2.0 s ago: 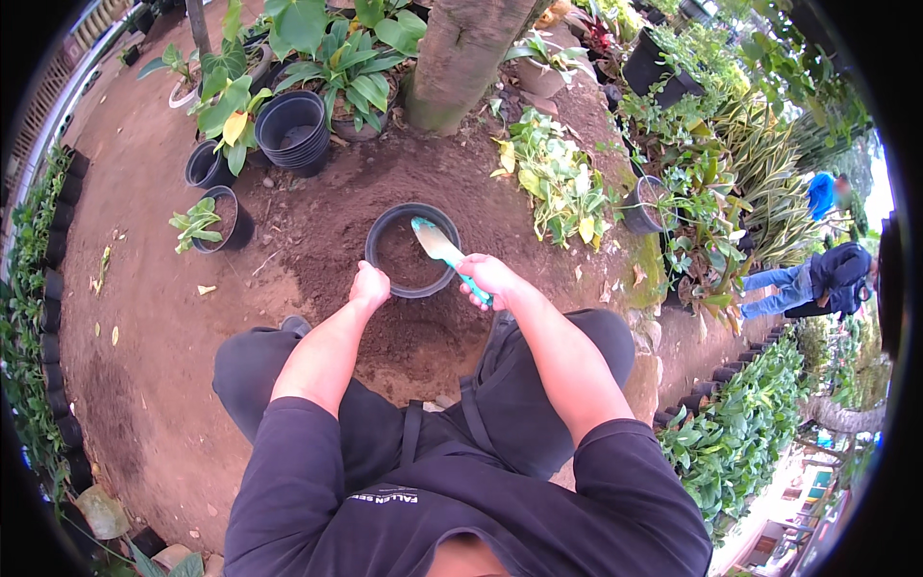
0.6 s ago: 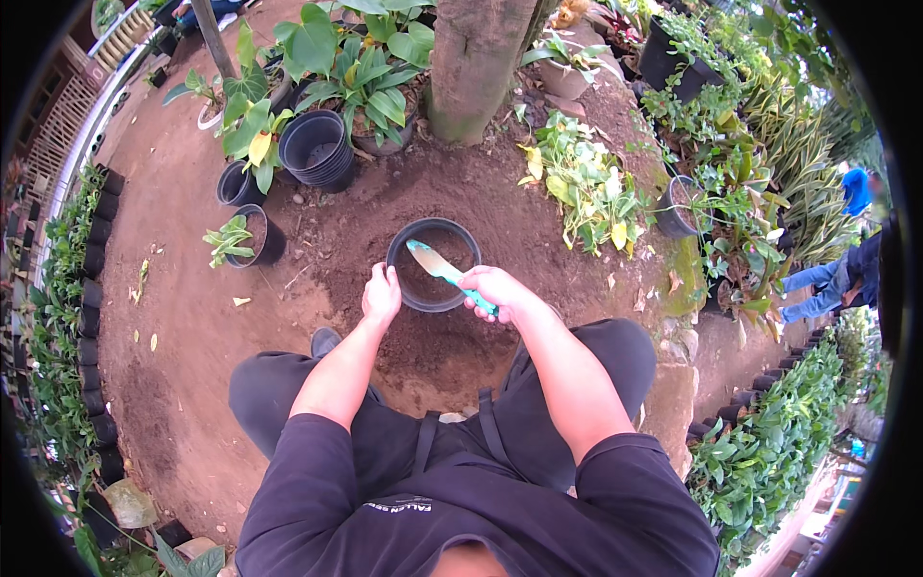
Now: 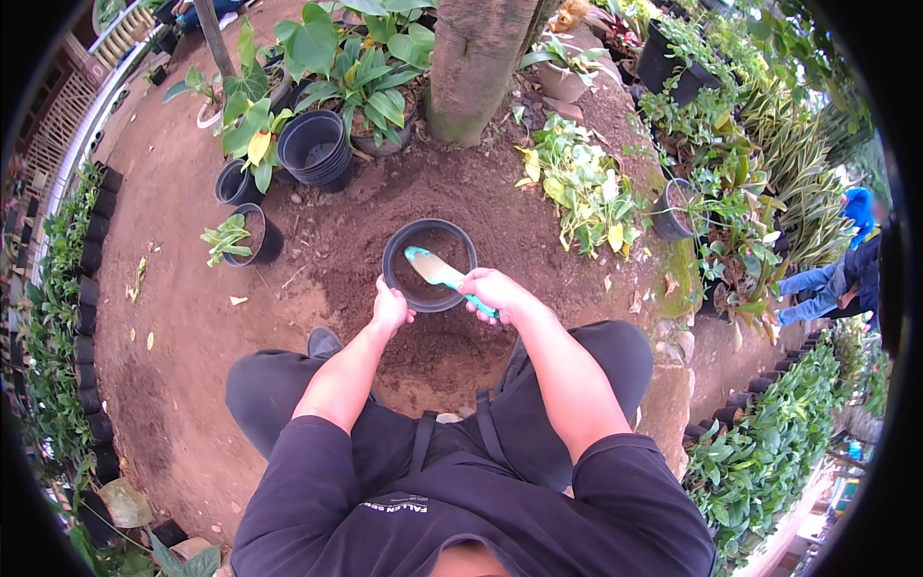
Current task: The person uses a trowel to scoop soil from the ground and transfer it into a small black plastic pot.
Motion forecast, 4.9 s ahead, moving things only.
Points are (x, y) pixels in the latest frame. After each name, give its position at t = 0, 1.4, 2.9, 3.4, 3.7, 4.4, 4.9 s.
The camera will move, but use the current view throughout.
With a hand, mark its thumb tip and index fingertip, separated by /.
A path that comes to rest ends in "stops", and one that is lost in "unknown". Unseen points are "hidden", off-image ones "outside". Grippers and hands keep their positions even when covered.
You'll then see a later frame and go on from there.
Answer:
teal garden trowel: (448, 277) (462, 266) (452, 268) (452, 266) (464, 265) (474, 263) (456, 273)
right hand: (462, 287)/(463, 286) (472, 276)/(474, 280) (468, 274)/(467, 278) (462, 277)/(464, 281) (477, 275)/(477, 281) (489, 274)/(487, 279) (466, 288)/(461, 295)

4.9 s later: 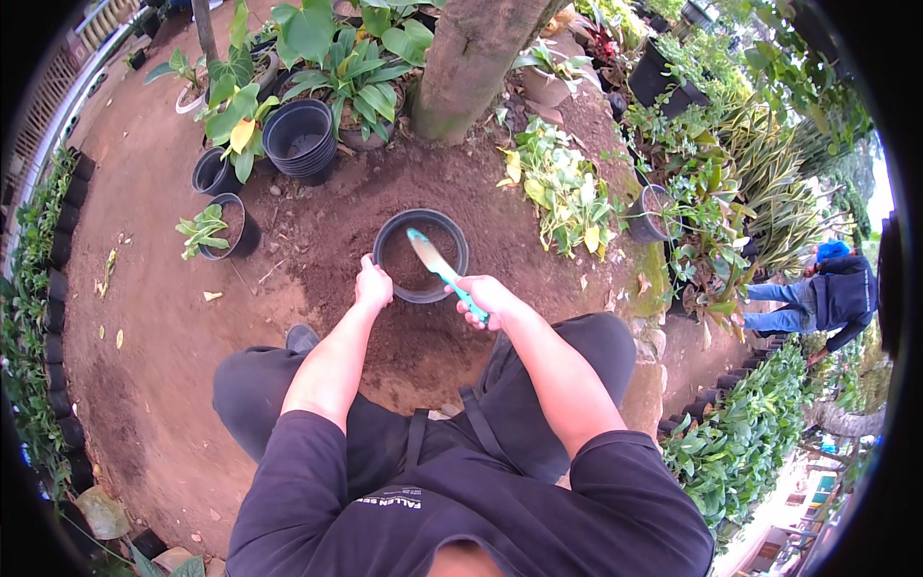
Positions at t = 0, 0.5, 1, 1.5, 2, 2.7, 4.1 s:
teal garden trowel: (444, 270) (444, 271) (447, 282) (454, 277) (451, 291) (450, 291) (440, 276)
right hand: (455, 285)/(449, 292) (454, 290)/(450, 295) (455, 305)/(453, 308) (459, 299)/(455, 303) (456, 309)/(455, 314) (453, 312)/(454, 319) (466, 314)/(461, 305)

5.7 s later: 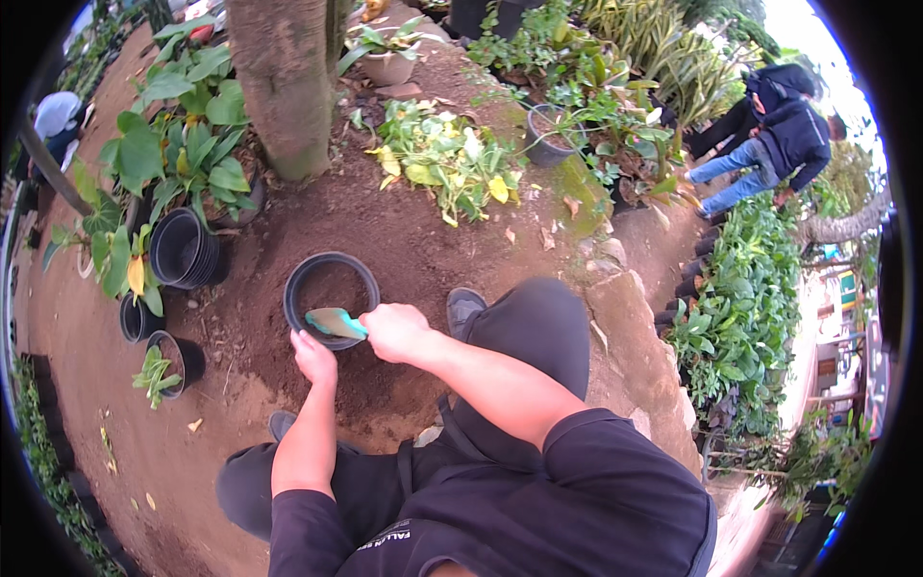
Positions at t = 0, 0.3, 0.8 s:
right hand: (379, 338)/(374, 332) (373, 335)/(369, 321) (372, 323)/(370, 312)

